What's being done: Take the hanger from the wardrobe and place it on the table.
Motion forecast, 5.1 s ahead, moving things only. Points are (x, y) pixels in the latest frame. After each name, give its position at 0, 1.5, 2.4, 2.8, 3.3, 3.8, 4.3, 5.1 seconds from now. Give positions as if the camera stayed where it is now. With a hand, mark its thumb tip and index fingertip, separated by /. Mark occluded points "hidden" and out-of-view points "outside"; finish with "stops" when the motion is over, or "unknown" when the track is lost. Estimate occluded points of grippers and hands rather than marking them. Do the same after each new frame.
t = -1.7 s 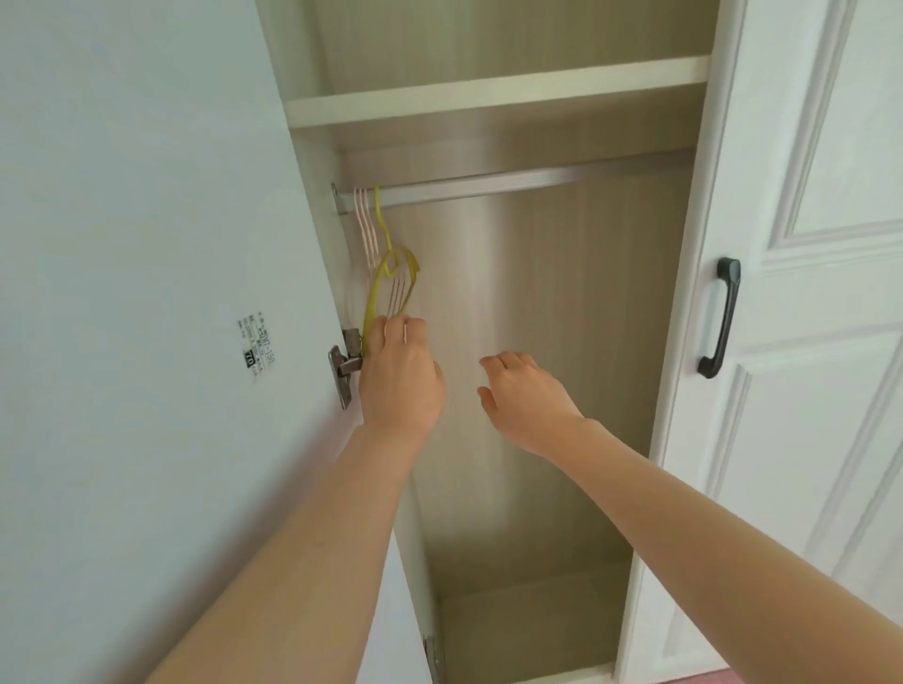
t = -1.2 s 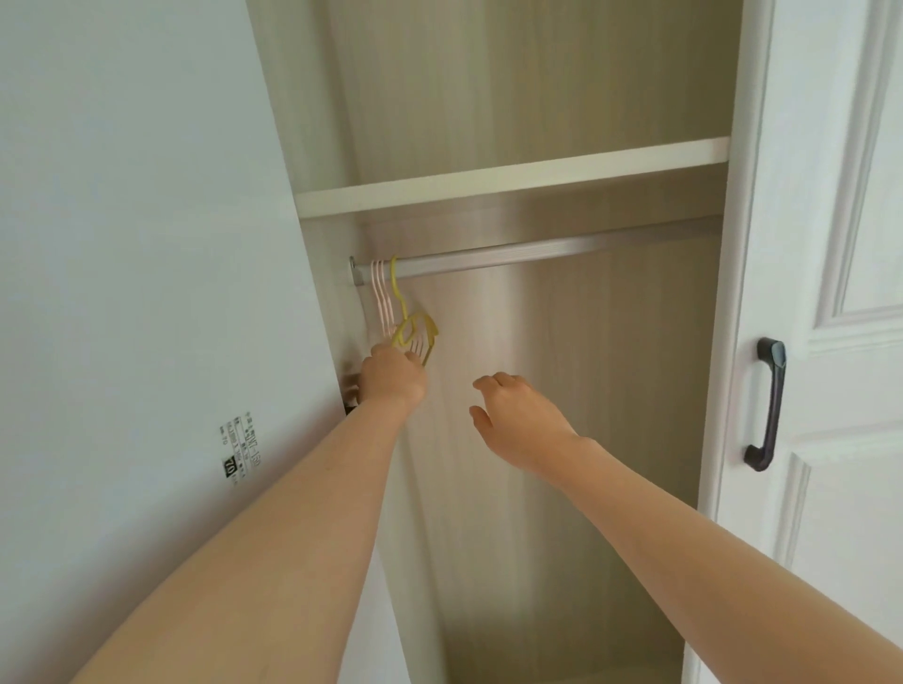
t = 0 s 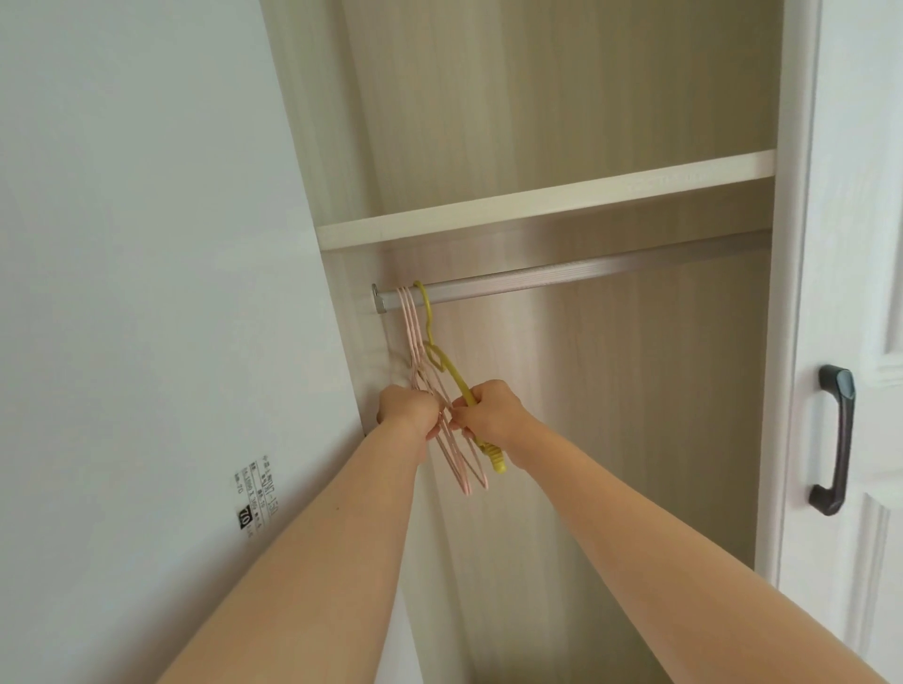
bunch of pink and yellow hangers: (446, 391) (531, 591) hidden hidden hidden hidden hidden hidden
left hand: (437, 412)/(437, 401) (528, 623)/(543, 609) unknown
right hand: (457, 416)/(453, 418) (599, 611)/(588, 647) unknown

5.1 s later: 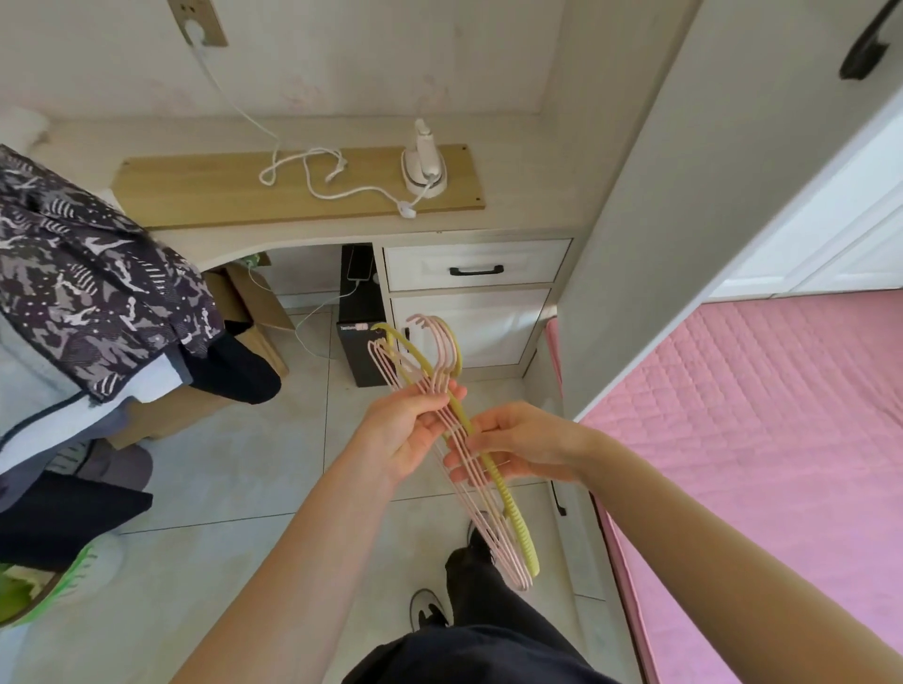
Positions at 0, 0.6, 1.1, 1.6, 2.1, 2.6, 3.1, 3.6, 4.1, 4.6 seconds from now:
bunch of pink and yellow hangers: (454, 423) (512, 270) (529, 196) (518, 143) (538, 129) (536, 131) (537, 156) (530, 167) stops
left hand: (451, 400)/(456, 382) (509, 232)/(519, 229) (529, 140)/(510, 137) (540, 51)/(540, 58) (523, 56)/(531, 62) (503, 103)/(512, 100) (496, 136)/(493, 147) (475, 164)/(475, 167) (468, 167)/(464, 169) (475, 165)/(473, 166)
right hand: (465, 448)/(452, 457) (510, 272)/(500, 280) (524, 186)/(515, 191) (506, 139)/(502, 152) (526, 147)/(527, 147) (540, 162)/(540, 162) (542, 176)/(538, 182) (531, 188)/(525, 194) (524, 190)/(520, 193) (522, 183)/(527, 189)

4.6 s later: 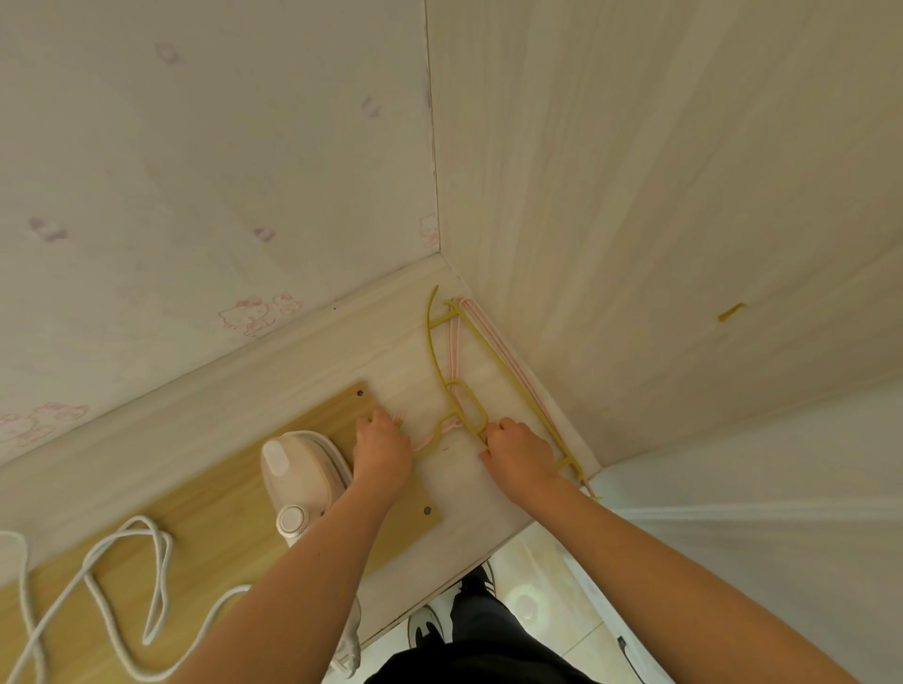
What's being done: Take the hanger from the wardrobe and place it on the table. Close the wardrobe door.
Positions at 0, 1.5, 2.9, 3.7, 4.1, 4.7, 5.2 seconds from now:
white wardrobe door with black handle: (790, 515) (790, 515) outside outside outside outside outside
left hand: (394, 435)/(389, 428) outside unknown
right hand: (482, 441)/(490, 436) outside unknown

